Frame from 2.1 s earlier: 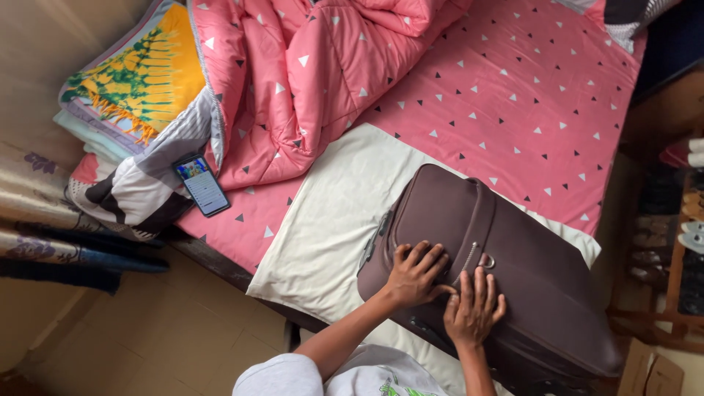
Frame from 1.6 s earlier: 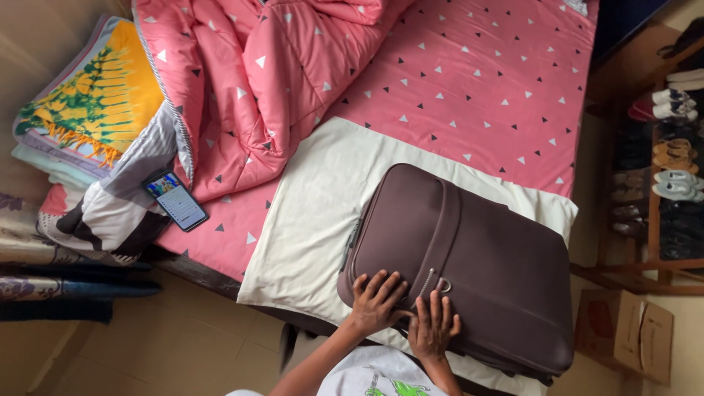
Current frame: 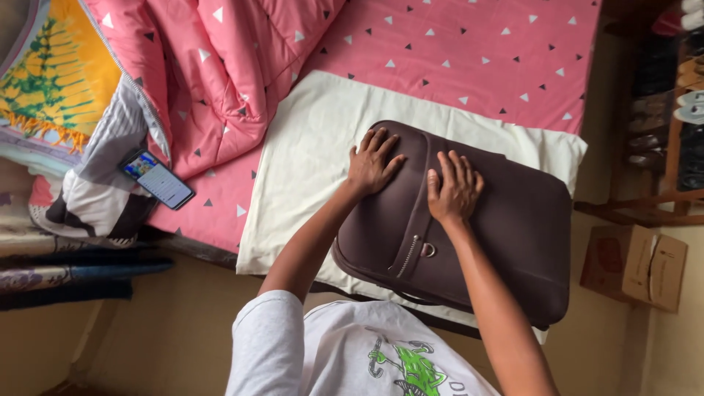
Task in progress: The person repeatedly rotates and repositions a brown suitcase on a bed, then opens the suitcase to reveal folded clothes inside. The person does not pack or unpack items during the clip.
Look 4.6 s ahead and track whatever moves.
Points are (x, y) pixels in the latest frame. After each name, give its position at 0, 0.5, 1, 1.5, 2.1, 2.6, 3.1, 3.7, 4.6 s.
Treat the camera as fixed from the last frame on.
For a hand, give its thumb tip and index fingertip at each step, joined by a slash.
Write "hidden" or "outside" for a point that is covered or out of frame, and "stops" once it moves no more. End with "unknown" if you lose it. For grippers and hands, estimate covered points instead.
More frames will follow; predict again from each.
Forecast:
left hand: (403, 160)/(393, 136) (396, 155)/(384, 133) (372, 129)/(372, 128) (379, 118)/(386, 128) (437, 142)/(443, 144) (440, 145)/(434, 145) (390, 128)/(398, 133) (363, 156)/(367, 141) (414, 159)/(403, 138)
right hand: (431, 171)/(442, 153) (431, 169)/(440, 151) (433, 170)/(442, 152) (432, 172)/(441, 154) (433, 174)/(442, 155) (433, 175)/(443, 158) (433, 175)/(444, 159) (435, 177)/(446, 159) (536, 172)/(536, 173)

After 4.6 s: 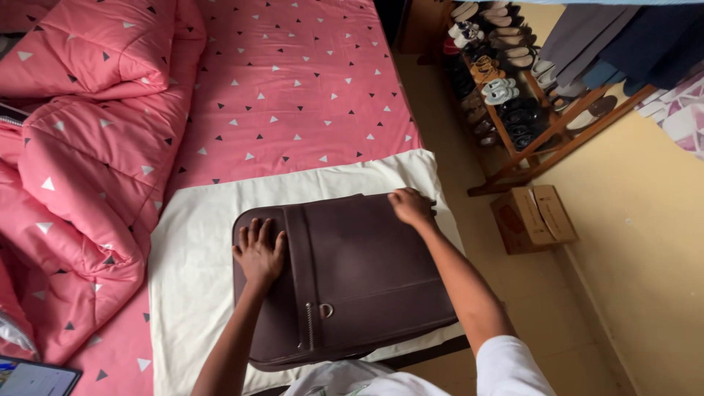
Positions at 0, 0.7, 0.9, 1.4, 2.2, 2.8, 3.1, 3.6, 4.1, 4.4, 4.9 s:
right hand: (391, 195)/(394, 194) (391, 193)/(400, 194) (396, 193)/(401, 195) (396, 186)/(398, 188) (395, 192)/(389, 195) (389, 196)/(388, 203) (390, 196)/(389, 200) (398, 196)/(394, 199) (412, 193)/(407, 193) (433, 198)/(420, 198) (442, 208)/(430, 206)

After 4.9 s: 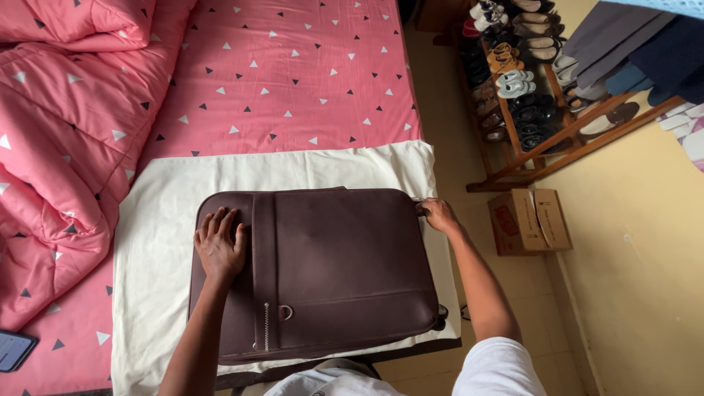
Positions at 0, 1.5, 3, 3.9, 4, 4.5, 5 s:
brown wheeled suitcase: (313, 273) (305, 246) (304, 242) (315, 243) (313, 241) (324, 243) (325, 242)
left hand: (241, 226)/(232, 210) (217, 217)/(214, 205) (220, 211)/(216, 201) (410, 247)/(409, 217) stops
right hand: (428, 209)/(416, 206) (410, 215)/(403, 208) (398, 201)/(396, 198) (397, 228)/(396, 224) (396, 233)/(395, 225) (409, 239)/(404, 234) (408, 251)/(402, 243)

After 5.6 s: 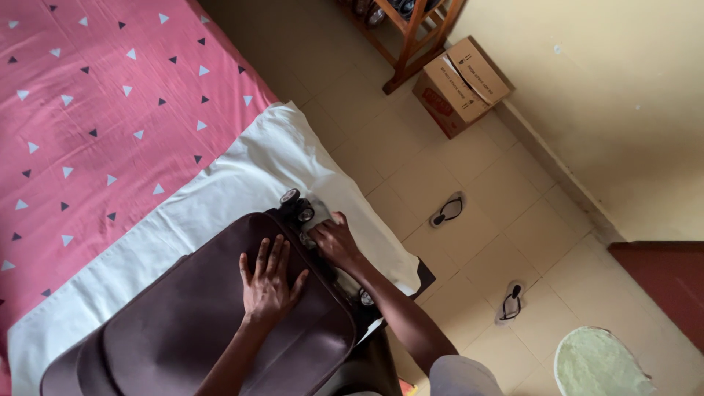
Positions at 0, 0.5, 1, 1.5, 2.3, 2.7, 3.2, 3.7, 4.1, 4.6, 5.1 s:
brown wheeled suitcase: (209, 328) (205, 336) (225, 341) (288, 313) (245, 334) (226, 338) (226, 334) (225, 331) (217, 339) (215, 336) (176, 355)
left hand: (305, 273)/(285, 241) (298, 262)/(279, 236) (184, 274)/(163, 269) (173, 283)/(170, 284) (168, 291)/(185, 275) (183, 292)/(203, 279) (188, 301)/(206, 285) (203, 293)/(216, 287) (160, 337)/(173, 328) (145, 357)/(160, 336) (135, 348)/(164, 326)
right hand: (319, 240)/(310, 233) (319, 243)/(312, 237) (295, 244)/(297, 228) (232, 290)/(225, 271) (197, 319)/(192, 303) (190, 321)/(190, 304) (202, 315)/(209, 299) (214, 321)/(225, 304) (262, 338)/(266, 317) (273, 342)/(271, 320) (185, 343)/(201, 322)

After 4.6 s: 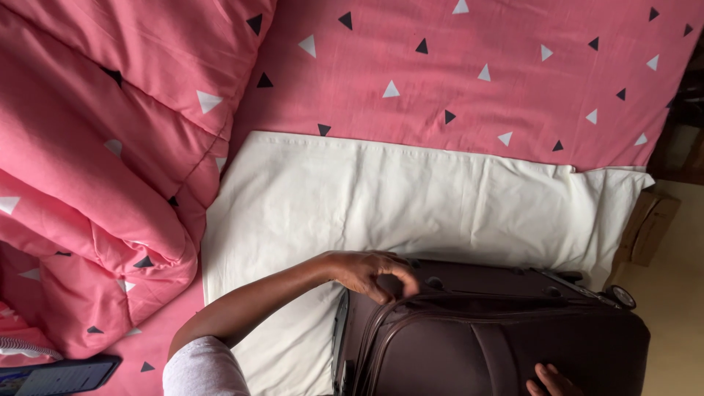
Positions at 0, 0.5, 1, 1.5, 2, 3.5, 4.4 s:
brown wheeled suitcase: (489, 356) (486, 377) outside (499, 385) (485, 349) outside outside
left hand: (385, 308)/(412, 296) (387, 295)/(408, 279) (355, 387)/(360, 350) outside/(352, 379) outside outside/(547, 384) (595, 338)/(584, 342)
right hand: (522, 394)/(524, 367) (530, 389)/(526, 360) (535, 384)/(533, 356) (527, 364)/(540, 340) outside (535, 395)/(541, 387) (576, 352)/(583, 346)

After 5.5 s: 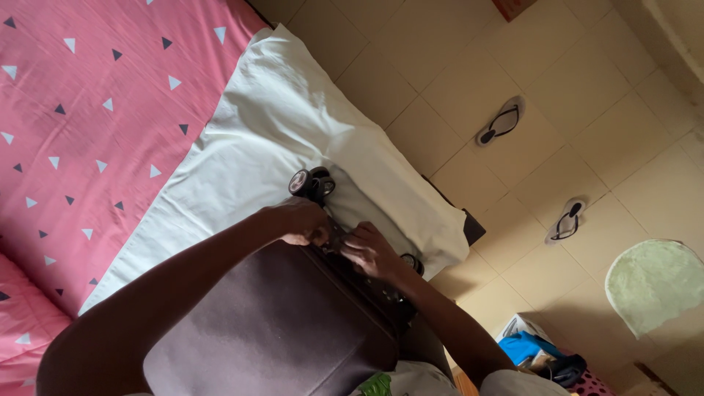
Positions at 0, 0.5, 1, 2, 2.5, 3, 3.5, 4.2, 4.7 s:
brown wheeled suitcase: (275, 324) (270, 325) (275, 329) (277, 336) (251, 333) (234, 341) (226, 341) (280, 275) (280, 281)
left hand: (309, 237)/(316, 243) (303, 243)/(312, 244) (311, 248)/(319, 246) (354, 297)/(351, 296) (370, 309)/(360, 306) (371, 311)/(359, 291) (361, 373)/(367, 358) (350, 328)/(361, 321) (352, 325)/(359, 320)
right hand: (350, 257)/(339, 249) (344, 265)/(335, 253) (359, 274)/(350, 264) (404, 319)/(392, 303) (392, 315)/(383, 302) (388, 308)/(379, 294) (374, 336)/(376, 331) (347, 361)/(349, 353) (345, 383)/(343, 375)

